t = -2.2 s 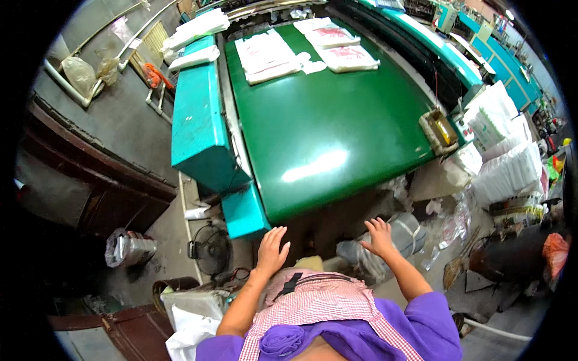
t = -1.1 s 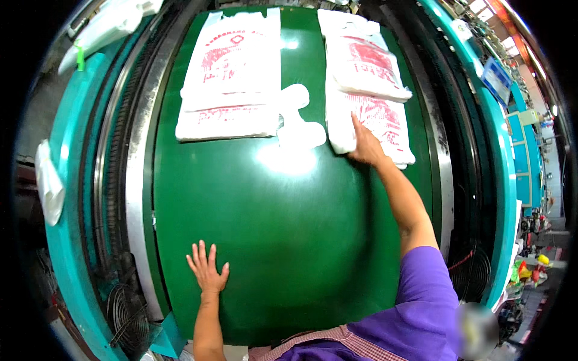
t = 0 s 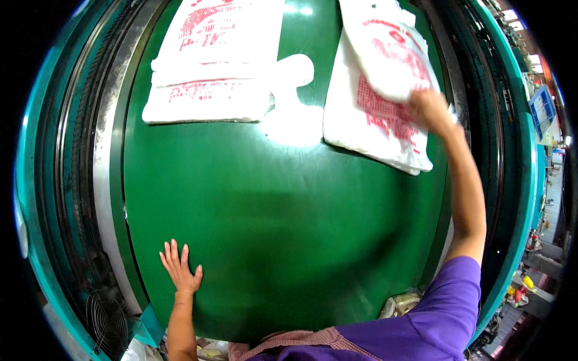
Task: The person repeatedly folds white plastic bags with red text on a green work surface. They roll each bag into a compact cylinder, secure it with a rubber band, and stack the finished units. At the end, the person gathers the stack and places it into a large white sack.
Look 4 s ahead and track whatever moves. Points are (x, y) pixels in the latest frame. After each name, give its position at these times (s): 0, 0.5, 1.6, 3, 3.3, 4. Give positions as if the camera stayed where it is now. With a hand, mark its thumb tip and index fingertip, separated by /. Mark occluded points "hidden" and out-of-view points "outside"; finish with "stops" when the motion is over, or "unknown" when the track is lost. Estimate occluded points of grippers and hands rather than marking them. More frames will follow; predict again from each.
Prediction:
white bag bundle with red print: (390, 52) (388, 85) (273, 232) (287, 278) (285, 277) (279, 290)
loose white plastic bag: hidden hidden hidden (358, 310) (427, 345) hidden
left hand: (199, 264)/(185, 245) (202, 259)/(189, 240) (229, 259)/(220, 234) (263, 295)/(262, 295) (247, 312)/(248, 312) (219, 312)/(224, 308)
right hand: (406, 108)/(409, 100) (380, 146)/(378, 137) (283, 291)/(288, 270) (370, 318)/(383, 306) (421, 355)/(430, 349) (325, 316)/(321, 315)

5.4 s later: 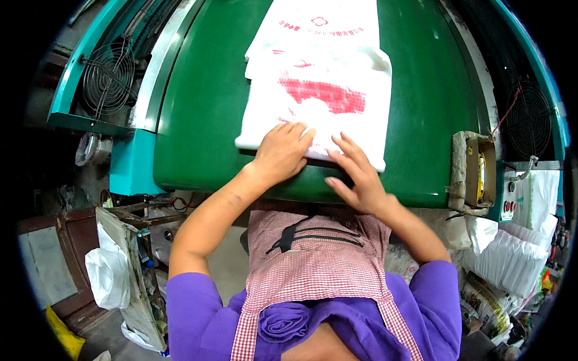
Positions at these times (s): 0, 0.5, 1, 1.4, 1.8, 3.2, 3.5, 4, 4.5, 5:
white bag bundle with red print: (316, 108) (307, 154) (322, 152) (321, 161) (315, 175) (195, 79) stops
white bag bundle with red print: (316, 23) (316, 23) (316, 23) (316, 23) (316, 23) (326, 26) (316, 72) (322, 100) (309, 94) (323, 83)
left hand: (300, 154)/(311, 133) (285, 180)/(290, 170) (302, 180)/(319, 165) (281, 143)/(286, 127) (319, 178)/(319, 159) (178, 89)/(177, 73) (245, 176)/(259, 140) (237, 161)/(245, 151) (281, 179)/(302, 156) (294, 113)/(301, 91)
right hand: (331, 182)/(332, 150) (367, 180)/(352, 164) (365, 201)/(362, 166) (360, 155)/(364, 144) (474, 162)/(475, 159) (316, 67)/(315, 61) (312, 134)/(311, 126) (364, 191)/(360, 178) (297, 154)/(303, 140) (316, 141)/(326, 111)

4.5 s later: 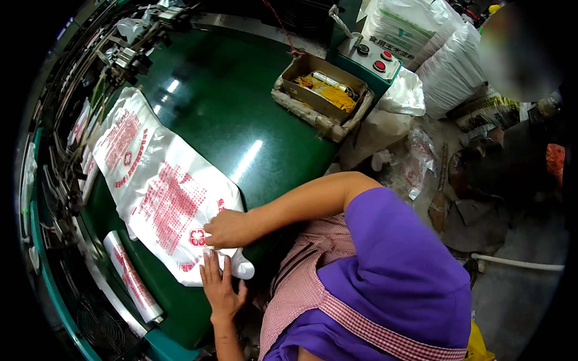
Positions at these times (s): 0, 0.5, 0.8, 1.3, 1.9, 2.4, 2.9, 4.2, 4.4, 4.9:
white bag bundle with red print: (181, 212) (179, 194) (179, 197) (213, 236) (230, 240) (240, 241) (201, 216) (182, 275) (156, 263) (126, 274)
yellow rubber band: hidden hidden hidden hidden hidden hidden (221, 74) (171, 273) (156, 262) (136, 273)
left hand: (231, 275)/(218, 253) (186, 235)/(173, 221) (191, 244)/(185, 225) (199, 273)/(199, 259) (232, 280)/(229, 260) (238, 248)/(223, 235) (191, 237)/(185, 222) (186, 259)/(169, 251) (150, 266)/(145, 267) (139, 288)/(122, 286)
right hand: (219, 250)/(213, 238) (215, 233)/(197, 210) (230, 237)/(226, 229) (241, 214)/(222, 230) (272, 244)/(256, 228) (304, 80)/(304, 73) (233, 81)/(236, 78) (207, 258)/(210, 252) (183, 252)/(177, 235) (135, 279)/(123, 259)

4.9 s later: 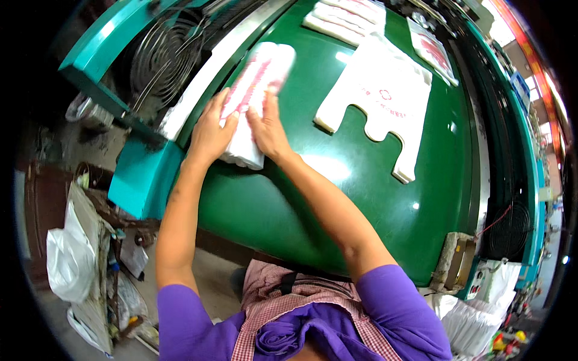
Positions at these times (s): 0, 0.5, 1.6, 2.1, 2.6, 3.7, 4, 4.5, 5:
white bag bundle with red print: (381, 95) (382, 104) (369, 196) (367, 201) (369, 195) (344, 245) (355, 235) (346, 244) (341, 249)
yellow rubber band: (291, 134) (251, 98) (251, 98) (251, 98) hidden hidden hidden hidden hidden
left hand: (242, 124)/(233, 94) (281, 176)/(294, 151) (287, 215)/(310, 217) (340, 226)/(338, 216) (339, 241)/(350, 233) (315, 247)/(329, 242) (333, 239)/(345, 234) (315, 220)/(326, 202) (343, 255)/(347, 236)
right hand: (250, 114)/(267, 91) (375, 148)/(375, 148) (393, 258)/(386, 243) (380, 258)/(380, 250) (375, 227)/(381, 206) (376, 265)/(364, 257) (393, 260)/(380, 247) (379, 252)/(379, 241) (457, 264)/(456, 263)

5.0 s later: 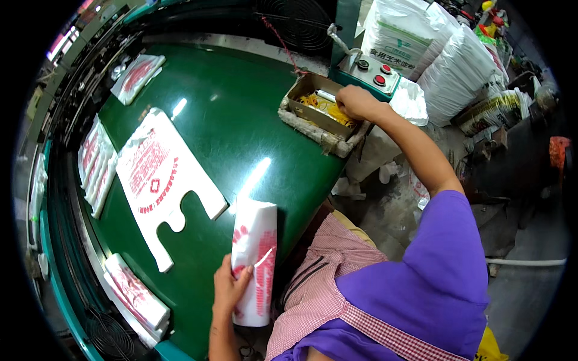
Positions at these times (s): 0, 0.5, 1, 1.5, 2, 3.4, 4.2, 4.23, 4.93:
white bag bundle with red print: (254, 262) (194, 245) (209, 267) (154, 266) (136, 281) stops
white bag bundle with red print: (161, 179) (161, 179) (161, 179) (161, 179) (160, 188) (197, 232) (203, 228) (213, 234) (225, 262)
yellow rubber band: hidden hidden (219, 207) (158, 273) (132, 280) stops
left hand: (251, 269)/(239, 257) (189, 271)/(182, 255) (217, 284)/(203, 265) (149, 290)/(135, 283) (176, 291)/(162, 282) (231, 283)/(230, 271) (212, 283)/(210, 270) (217, 289)/(215, 276) (232, 291)/(227, 275)
right hand: (338, 102)/(339, 101) (195, 185)/(194, 181) (206, 194)/(200, 209) (163, 294)/(140, 266) (189, 216)/(185, 215) (236, 256)/(222, 236) (233, 222)/(226, 219) (231, 214)/(222, 209) (266, 258)/(258, 238)

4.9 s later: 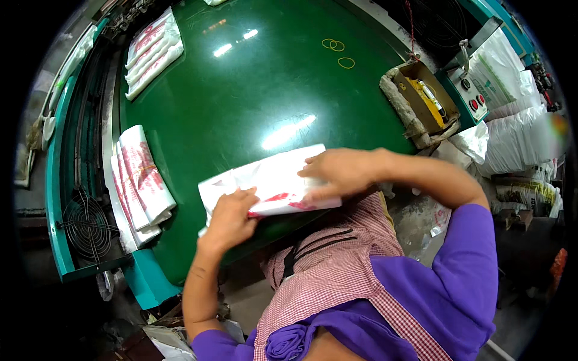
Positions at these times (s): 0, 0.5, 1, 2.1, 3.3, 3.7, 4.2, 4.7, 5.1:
white bag bundle with red print: (269, 185) (270, 190) (256, 171) (142, 166) (152, 153) stops
layered pile of white printed bags: (152, 51) (152, 51) (152, 51) (152, 51) (187, 63) (207, 139) (219, 137) (216, 91) (216, 45)
left hand: (253, 220)/(257, 201) (269, 197)/(256, 174) (246, 181)/(248, 166) (185, 190)/(168, 173) (180, 185)/(172, 177) (244, 235)/(249, 221) (239, 233)/(240, 222) (174, 109)/(162, 88) (209, 66)/(200, 52)
right hand: (314, 200)/(308, 179) (295, 159)/(290, 144) (272, 125)/(263, 118) (172, 164)/(160, 155) (248, 74)/(239, 74) (244, 135)/(218, 104) (250, 125)/(249, 122) (207, 121)/(205, 112) (206, 46)/(201, 36)

